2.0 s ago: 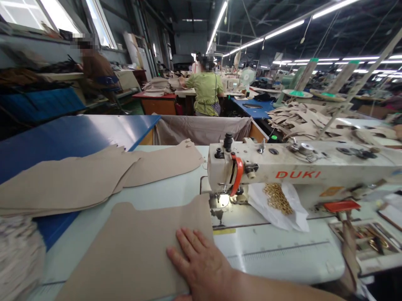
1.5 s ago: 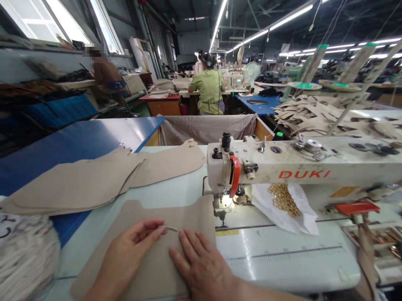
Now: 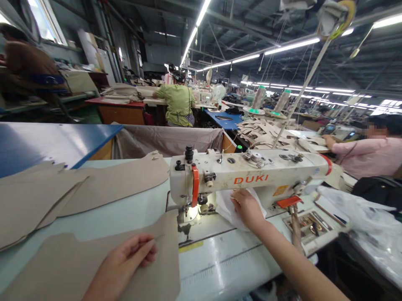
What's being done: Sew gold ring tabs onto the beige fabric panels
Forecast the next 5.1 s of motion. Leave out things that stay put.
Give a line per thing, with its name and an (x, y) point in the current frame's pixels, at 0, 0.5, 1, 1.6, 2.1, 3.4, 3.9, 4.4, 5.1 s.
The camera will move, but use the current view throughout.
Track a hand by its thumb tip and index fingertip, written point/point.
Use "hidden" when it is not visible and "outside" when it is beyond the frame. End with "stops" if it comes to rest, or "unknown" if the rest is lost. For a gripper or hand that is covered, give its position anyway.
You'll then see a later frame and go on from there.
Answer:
small beige fabric strip: (157, 238) (157, 242) (159, 242) (181, 255) (179, 276) (161, 293) (160, 292) (165, 284) (166, 282)
gold ring: hidden hidden (228, 208) (194, 253) (184, 276) (159, 297) (156, 299) (163, 288) hidden
left hand: (157, 243)/(155, 244) (155, 246)/(155, 244) (158, 247)/(159, 245) (174, 260)/(179, 261) (179, 278)/(177, 282) outside/(153, 300) outside (160, 294)/(156, 289) (161, 290)/(160, 287)
right hand: (232, 201)/(229, 203) (232, 200)/(229, 202) (229, 209)/(226, 207) (197, 252)/(194, 252) (184, 274)/(185, 268) outside/(165, 290) (170, 299)/outside (170, 289)/outside (170, 282)/(170, 295)

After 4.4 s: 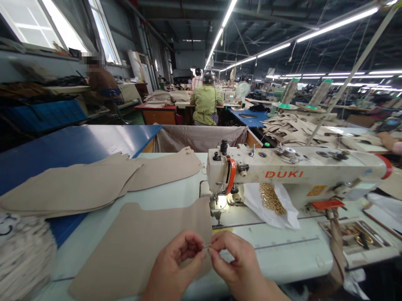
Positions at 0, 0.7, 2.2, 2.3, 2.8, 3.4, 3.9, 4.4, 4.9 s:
small beige fabric strip: (207, 247) (207, 246) (206, 214) (207, 214) (209, 215) stops
left hand: (204, 253)/(200, 249) (204, 250)/(203, 249) (204, 216)/(208, 223) (205, 216)/(208, 223) (204, 217)/(207, 223) (204, 216)/(207, 222) (205, 216)/(207, 223) stops
right hand: (211, 251)/(211, 259) (211, 247)/(211, 256) (210, 218)/(208, 220) (210, 219)/(208, 220) (214, 218)/(211, 222) (217, 239)/(214, 235) (209, 242)/(210, 241) (209, 247)/(208, 247) (209, 246)/(208, 247)

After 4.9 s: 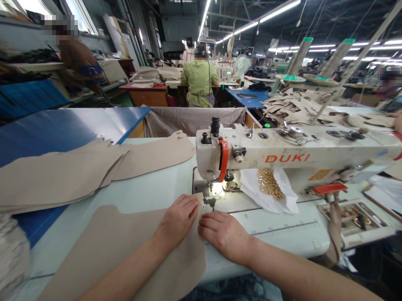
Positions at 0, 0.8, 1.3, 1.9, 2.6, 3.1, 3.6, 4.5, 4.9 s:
beige fabric panel: (129, 247) (129, 247) (129, 247) (132, 245) (128, 249) (132, 247) (148, 228) (152, 218) (150, 221)
small beige fabric strip: (201, 207) (202, 206) (201, 205) (201, 205) (199, 204) (201, 202) (210, 190) stops
left hand: (198, 204)/(201, 210) (199, 204)/(202, 208) (199, 203)/(202, 208) (198, 204)/(202, 208) (197, 207)/(202, 210) (198, 206)/(204, 206) (209, 194)/(214, 196) (209, 188)/(214, 190) (209, 190)/(213, 190)
right hand: (201, 236)/(201, 236) (201, 236)/(202, 237) (202, 238)/(202, 237) (201, 237)/(200, 232) (200, 221)/(198, 218) (203, 217)/(203, 217) (211, 205)/(211, 205) (212, 198)/(212, 200) (212, 200)/(211, 198)

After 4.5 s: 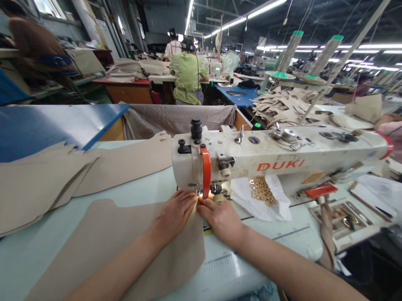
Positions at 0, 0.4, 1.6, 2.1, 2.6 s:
beige fabric panel: (126, 241) (121, 249) (122, 247) (119, 248) (103, 265)
small beige fabric strip: (198, 198) (198, 199) (195, 200) (196, 200) (190, 212)
left hand: (195, 201)/(201, 202) (195, 203)/(200, 201) (191, 210)/(200, 202) (192, 209)/(199, 202) (181, 224)/(191, 212)
right hand: (199, 212)/(199, 213) (199, 214)/(198, 212) (197, 221)/(196, 219) (197, 222)/(195, 220) (189, 245)/(184, 232)

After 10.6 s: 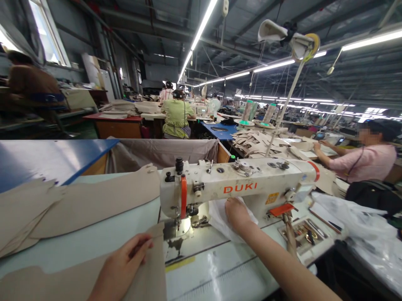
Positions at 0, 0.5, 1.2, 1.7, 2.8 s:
small beige fabric strip: (155, 237) (155, 238) (160, 250) (158, 260) (153, 270)
gold ring: hidden (231, 220) (180, 252) (162, 268) (158, 270)
left hand: (150, 243)/(152, 241) (152, 243)/(154, 240) (151, 260)/(157, 258) (152, 264)/(158, 265) (152, 273)/(150, 278)
right hand: (229, 207)/(225, 209) (219, 206)/(220, 211) (180, 254)/(182, 251) (160, 266)/(162, 261) (157, 272)/(163, 267)

